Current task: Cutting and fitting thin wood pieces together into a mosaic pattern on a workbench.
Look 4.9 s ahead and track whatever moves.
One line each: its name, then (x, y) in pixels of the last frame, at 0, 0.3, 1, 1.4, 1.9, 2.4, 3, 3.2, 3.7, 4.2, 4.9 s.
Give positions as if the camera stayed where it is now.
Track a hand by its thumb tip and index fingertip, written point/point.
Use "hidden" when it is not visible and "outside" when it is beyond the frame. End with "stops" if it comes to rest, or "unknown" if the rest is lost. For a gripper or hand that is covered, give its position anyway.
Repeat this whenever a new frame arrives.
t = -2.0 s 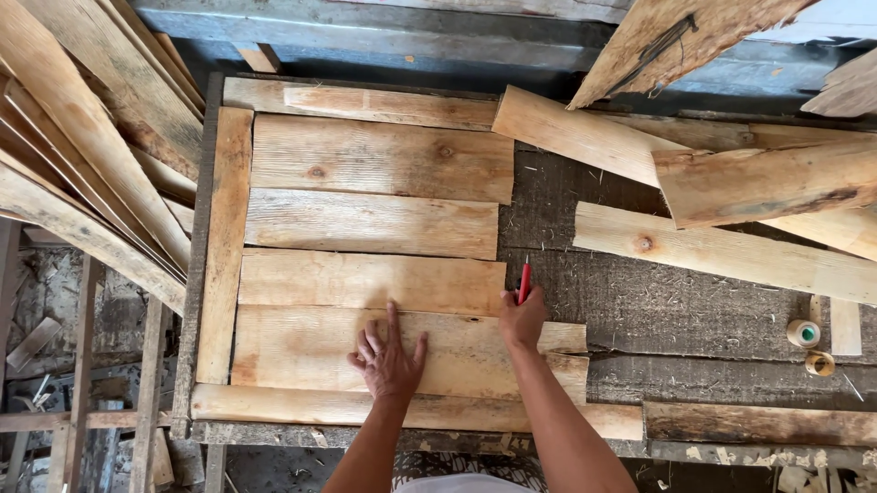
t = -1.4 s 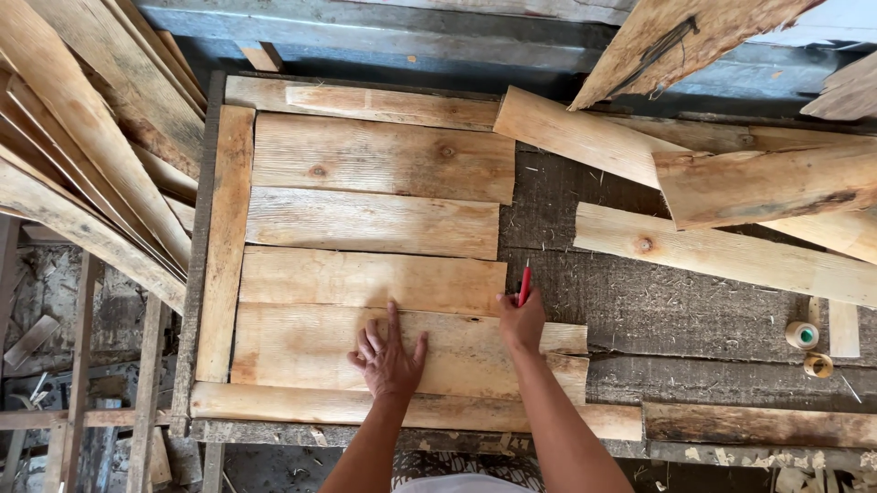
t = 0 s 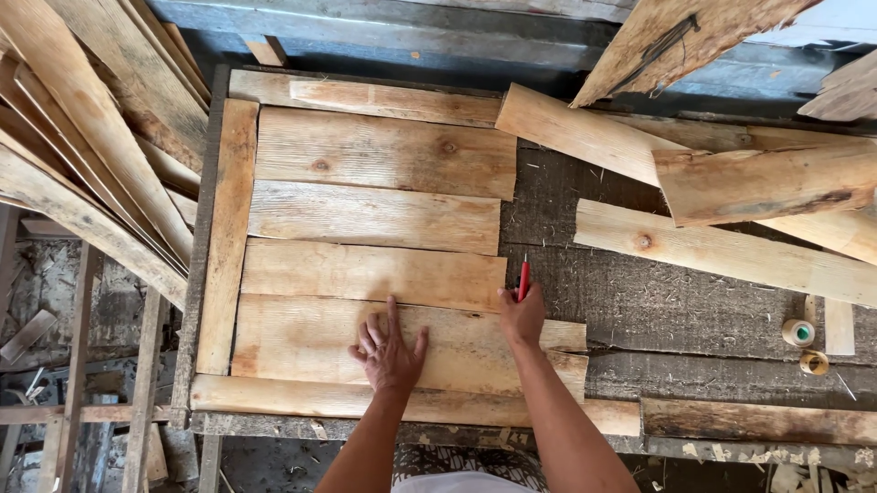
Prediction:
red utility knife: (523, 279) (523, 281) (524, 282) (526, 279) (610, 323) (631, 352) (634, 378) (620, 378) (611, 366) (608, 361) (605, 359)
left hand: (426, 330)/(388, 298) (426, 330)/(388, 298) (425, 331)/(388, 299) (426, 330)/(389, 299) (427, 333)/(390, 299) (428, 331)/(391, 302) (543, 371)/(541, 332) (545, 370)/(540, 330) (544, 365)/(543, 328) stops
right hand: (501, 289)/(516, 291) (501, 289)/(516, 293) (500, 290)/(517, 293) (503, 289)/(520, 292) (582, 318)/(595, 323) (607, 347)/(613, 356) (621, 384)/(627, 374) (616, 394)/(620, 372) (597, 381)/(621, 351) (596, 377)/(614, 353) (594, 372)/(611, 350)

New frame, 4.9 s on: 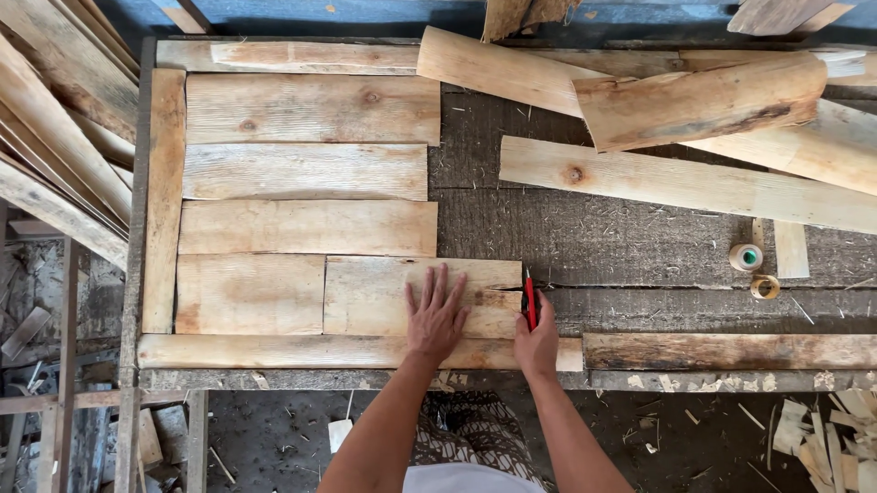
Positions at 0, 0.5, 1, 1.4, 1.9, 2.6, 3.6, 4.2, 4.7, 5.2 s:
red utility knife: (530, 300) (529, 299) (514, 295) (489, 284) (487, 280) (487, 281) (485, 288) (485, 300) (486, 310) (484, 314)
right hand: (519, 313)/(537, 291) (517, 313)/(535, 291) (509, 314)/(526, 282) (489, 309)/(499, 276) (486, 305)/(499, 271) (484, 310)/(501, 269) (481, 320)/(499, 280) (481, 332)/(498, 292) (482, 340)/(498, 302) (482, 349)/(496, 307)

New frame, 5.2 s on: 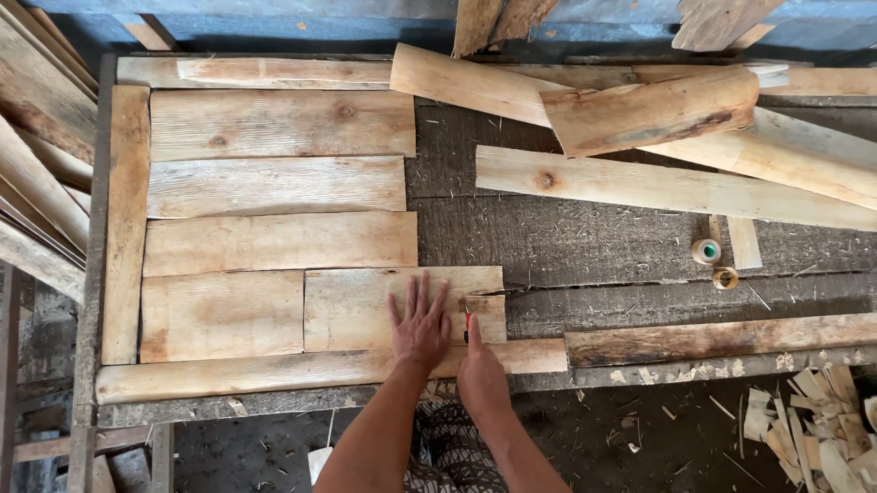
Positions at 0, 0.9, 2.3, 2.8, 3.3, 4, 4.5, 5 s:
red utility knife: (467, 323) (469, 354) (469, 292) (467, 290) (465, 291) (467, 312) (468, 324) (469, 349)
right hand: (468, 357)/(479, 315) (468, 392)/(482, 347) (467, 316)/(480, 280) (466, 316)/(479, 279) (466, 315)/(476, 274) (466, 340)/(477, 299) (469, 353)/(477, 312) (467, 381)/(478, 336)

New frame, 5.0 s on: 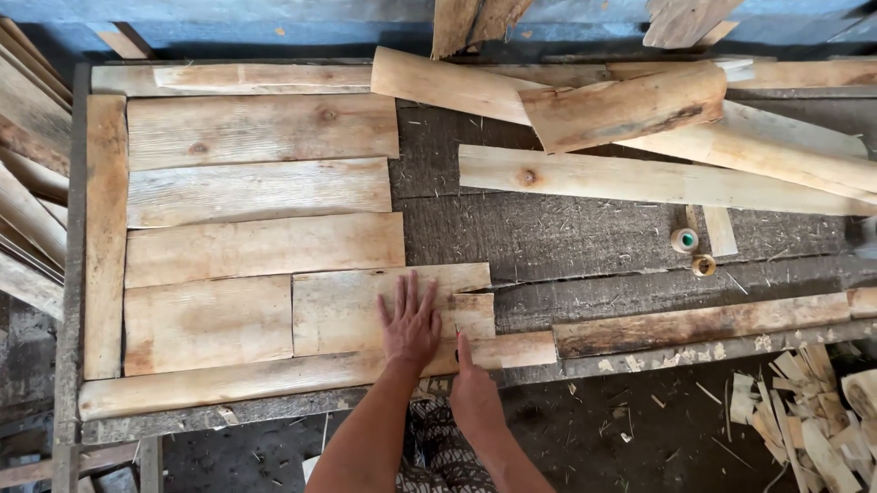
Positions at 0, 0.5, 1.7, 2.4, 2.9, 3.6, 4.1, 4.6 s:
red utility knife: (459, 345) (472, 365) (454, 289) (457, 301) (463, 325) (480, 271) (458, 273) (480, 259)
right hand: (458, 376)/(467, 332) (471, 395)/(481, 353) (453, 314)/(465, 278) (458, 329)/(463, 287) (464, 351)/(469, 312) (482, 284)/(489, 273) (460, 294)/(469, 278) (475, 277)/(483, 271)

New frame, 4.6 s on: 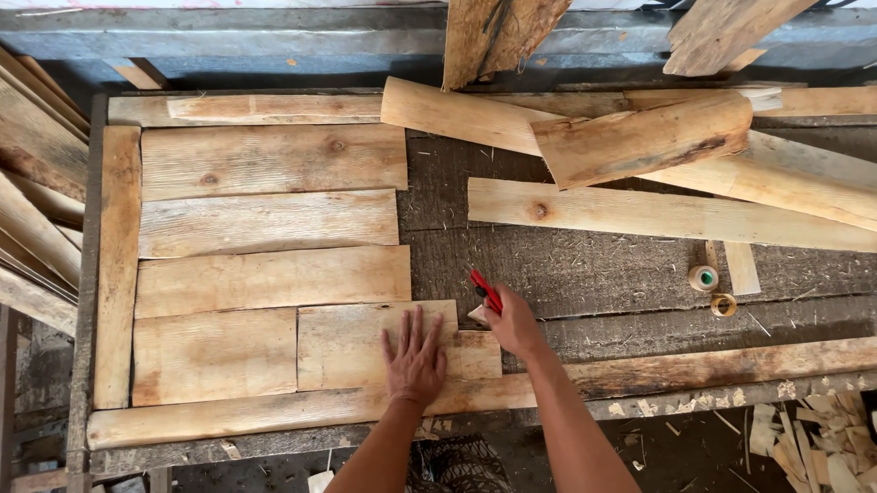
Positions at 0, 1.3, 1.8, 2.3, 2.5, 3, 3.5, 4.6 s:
red utility knife: (486, 290) (490, 300) (497, 305) (497, 309) (500, 311) (510, 305) stops
right hand: (481, 309)/(489, 303) (481, 308)/(489, 302) (488, 313)/(498, 316) (494, 317)/(502, 315) (496, 319)/(501, 318) (505, 314)/(507, 308) (504, 314)/(514, 311) (509, 317)/(516, 317)

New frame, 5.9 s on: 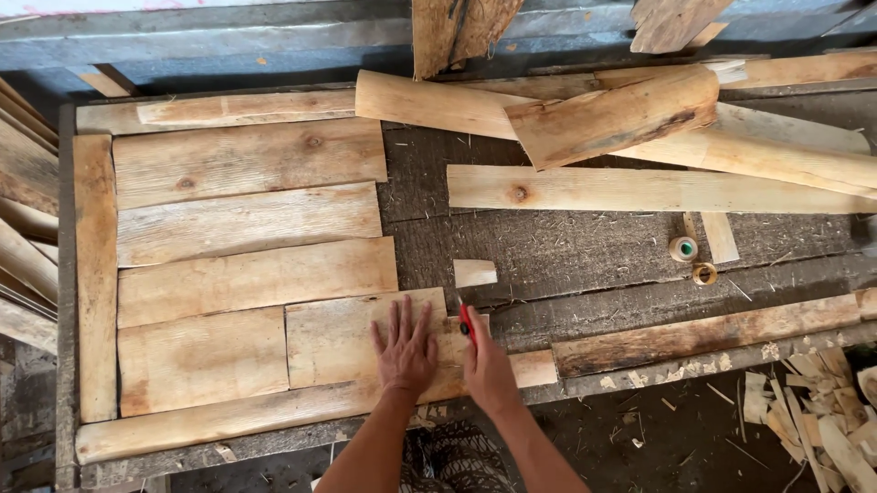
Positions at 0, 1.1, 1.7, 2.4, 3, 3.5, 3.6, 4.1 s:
red utility knife: (466, 320) (456, 362) (468, 395) (487, 323) (492, 323) (489, 329) (490, 334) (464, 361)
left hand: (431, 335)/(426, 300) (438, 336)/(428, 301) (439, 335)/(429, 302) (443, 336)/(427, 301) (444, 337)/(430, 301) (438, 338)/(427, 298) (439, 346)/(432, 301) (441, 362)/(442, 324)
right hand: (466, 342)/(474, 309) (460, 398)/(464, 352) (468, 425)/(474, 381) (477, 342)/(491, 334) (478, 342)/(494, 336) (478, 346)/(493, 350) (480, 347)/(494, 348) (470, 385)/(470, 344)

